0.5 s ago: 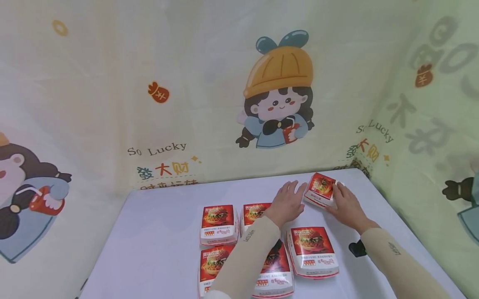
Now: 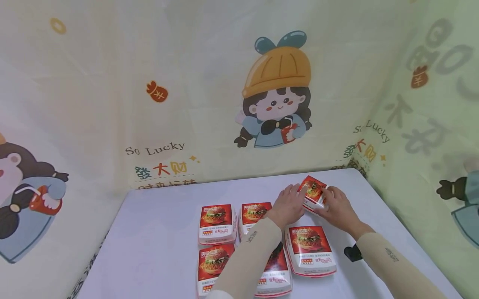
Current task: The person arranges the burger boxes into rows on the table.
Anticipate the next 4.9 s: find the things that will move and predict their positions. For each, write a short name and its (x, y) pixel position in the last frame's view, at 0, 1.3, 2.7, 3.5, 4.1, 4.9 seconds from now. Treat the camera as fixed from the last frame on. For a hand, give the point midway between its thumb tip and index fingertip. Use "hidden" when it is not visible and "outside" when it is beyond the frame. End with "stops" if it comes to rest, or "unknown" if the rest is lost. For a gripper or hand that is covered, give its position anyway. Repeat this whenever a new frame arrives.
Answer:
red and white burger box: (313, 194) (307, 197) (306, 197) (303, 198) (302, 200) (302, 202)
left hand: (305, 199) (303, 208) (302, 210) (302, 206) (299, 204) (302, 207)
right hand: (320, 202) (314, 203) (309, 204) (306, 205) (303, 207) (304, 208)

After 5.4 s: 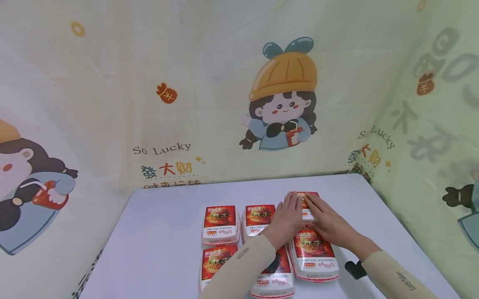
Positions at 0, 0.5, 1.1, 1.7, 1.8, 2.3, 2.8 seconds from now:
red and white burger box: (305, 208) (302, 210) (297, 212) (297, 211) (297, 211) (296, 211) (296, 215)
left hand: (304, 214) (303, 215) (301, 222) (298, 224) (298, 223) (297, 223) (301, 229)

